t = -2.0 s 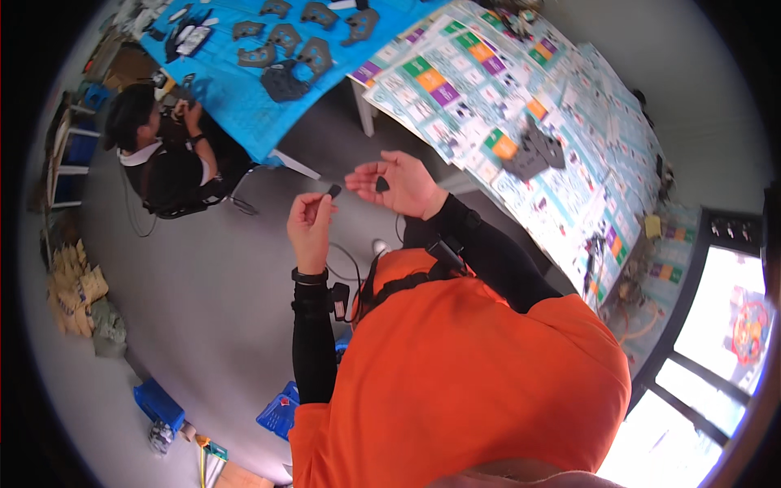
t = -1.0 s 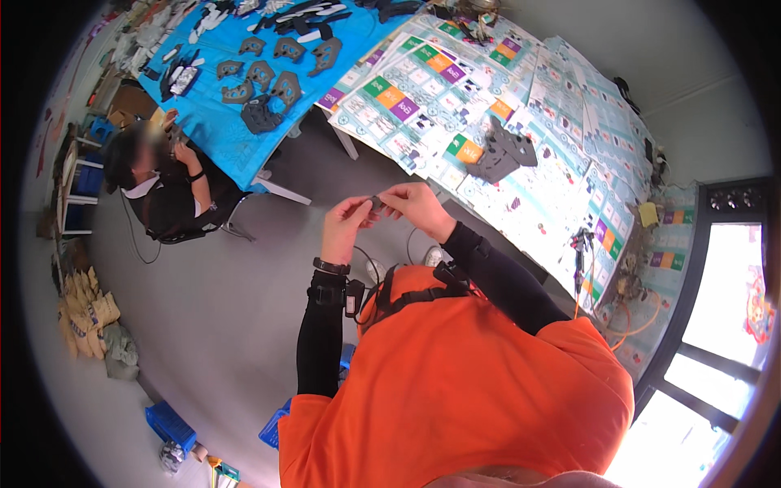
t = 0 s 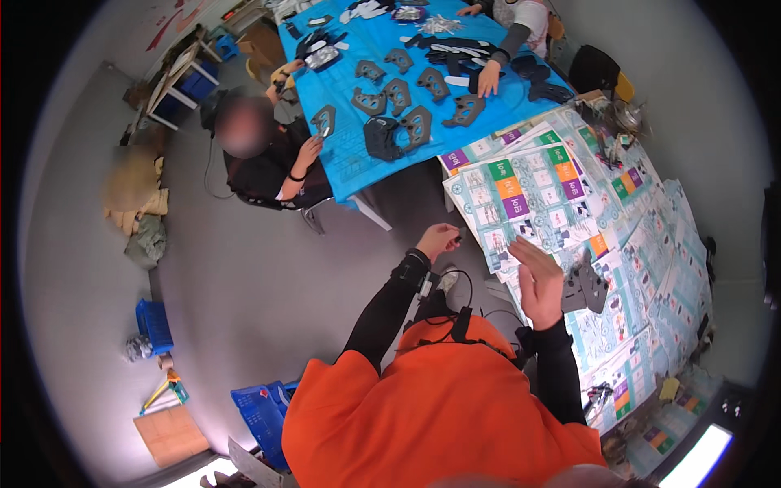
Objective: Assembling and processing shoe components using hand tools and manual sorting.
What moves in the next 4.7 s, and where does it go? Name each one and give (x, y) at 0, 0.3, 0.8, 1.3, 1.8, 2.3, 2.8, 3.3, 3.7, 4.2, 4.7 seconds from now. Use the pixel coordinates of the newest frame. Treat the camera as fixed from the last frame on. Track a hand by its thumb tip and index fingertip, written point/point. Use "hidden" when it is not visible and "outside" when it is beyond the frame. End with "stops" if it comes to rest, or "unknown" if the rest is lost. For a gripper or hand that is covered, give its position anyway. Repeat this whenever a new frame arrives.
small dark rectangular piece: (458, 238) (439, 227) hidden hidden hidden hidden hidden hidden hidden hidden hidden
small dark triangular piece: (458, 238) (439, 227) hidden hidden hidden hidden hidden hidden hidden hidden hidden
gray shoe panel with cutouts: (583, 287) (583, 287) (583, 287) (583, 287) (583, 287) (583, 287) (583, 291) (594, 290) (602, 326) (584, 398) (606, 376)
spray gun with orange hoses: (597, 396) (597, 396) (597, 396) (597, 396) (597, 396) (597, 396) (597, 396) (597, 396) (597, 399) (613, 401) (610, 411)
left hand: (455, 243)/(457, 245) (437, 220)/(439, 221) (445, 189)/(442, 191) (454, 176)/(453, 175) (403, 210)/(403, 213) (377, 300)/(377, 299) (549, 263)/(539, 243) (562, 252)/(557, 235) (547, 282)/(543, 279) (525, 353)/(525, 346) (570, 349)/(565, 345)
right hand: (526, 277)/(520, 256) (529, 280)/(502, 278) (525, 288)/(536, 270) (521, 394)/(524, 396) (506, 429)/(502, 430) (529, 402)/(524, 405) (535, 423)/(532, 423) (540, 433)/(538, 432) (567, 405)/(577, 402) (589, 399)/(595, 393) (581, 417)/(584, 406)

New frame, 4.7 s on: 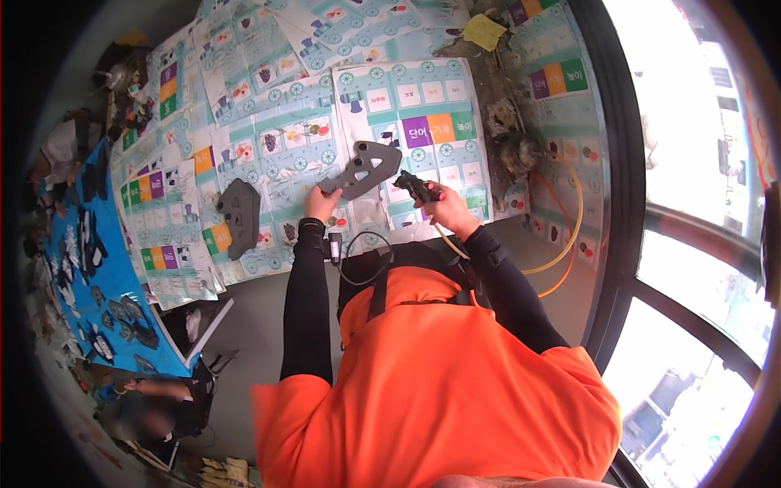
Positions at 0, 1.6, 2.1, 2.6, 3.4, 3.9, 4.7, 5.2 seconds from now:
spray gun with orange hoses: (415, 188) (357, 183) (359, 183) (359, 190) (391, 181) (403, 166) (390, 164) (387, 172)
right hand: (425, 207)/(417, 193) (373, 201)/(378, 191) (374, 200)/(378, 189) (376, 207)/(377, 197) (399, 199)/(402, 191) (411, 184)/(412, 182) (401, 182)/(401, 177) (396, 189)/(398, 179)

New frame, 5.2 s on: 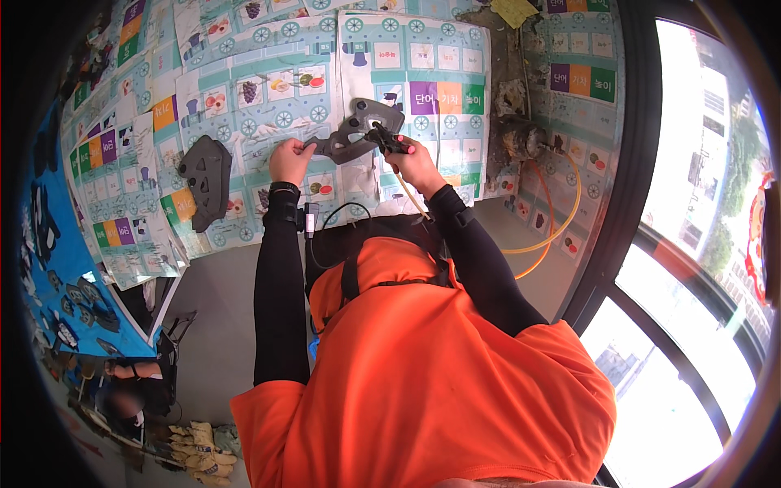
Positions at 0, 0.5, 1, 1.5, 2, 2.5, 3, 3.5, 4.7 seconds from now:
gray shoe panel with cutouts: (362, 129) (364, 129) (365, 128) (352, 129) (236, 206) (129, 274) (90, 301) stops
spray gun with orange hoses: (387, 140) (372, 148) (366, 150) (439, 144) (434, 149) (430, 159) stops
left hand: (314, 144)/(301, 149) (314, 145)/(302, 149) (315, 143)/(302, 147) (308, 142)/(300, 144) (222, 232)/(215, 223) (130, 288)/(129, 288) (73, 278)/(76, 276) (163, 266)/(164, 266) (180, 239)/(178, 239)
right hand: (388, 157)/(388, 144) (376, 164)/(377, 151) (372, 168)/(372, 159) (433, 157)/(440, 141) (416, 147)/(416, 140) (369, 128)/(366, 121) (350, 177)/(350, 173) (296, 188)/(301, 185) (197, 372)/(183, 351)

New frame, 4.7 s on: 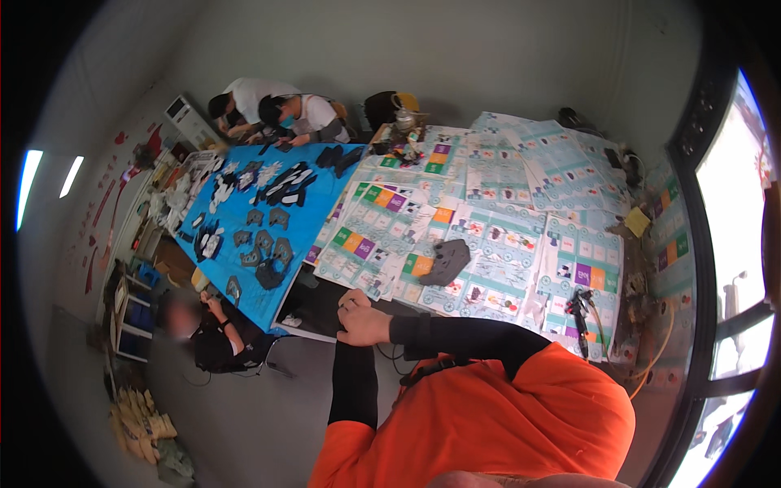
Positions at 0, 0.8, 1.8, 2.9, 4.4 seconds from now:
left hand: (389, 291)/(385, 291) (360, 328)/(358, 329) (390, 410)/(391, 406) (396, 415)/(401, 414) (381, 431)/(384, 429)
right hand: (341, 333)/(347, 317) (332, 376)/(335, 367) (421, 320)/(427, 320) (451, 317)/(433, 288) (470, 324)/(472, 314)

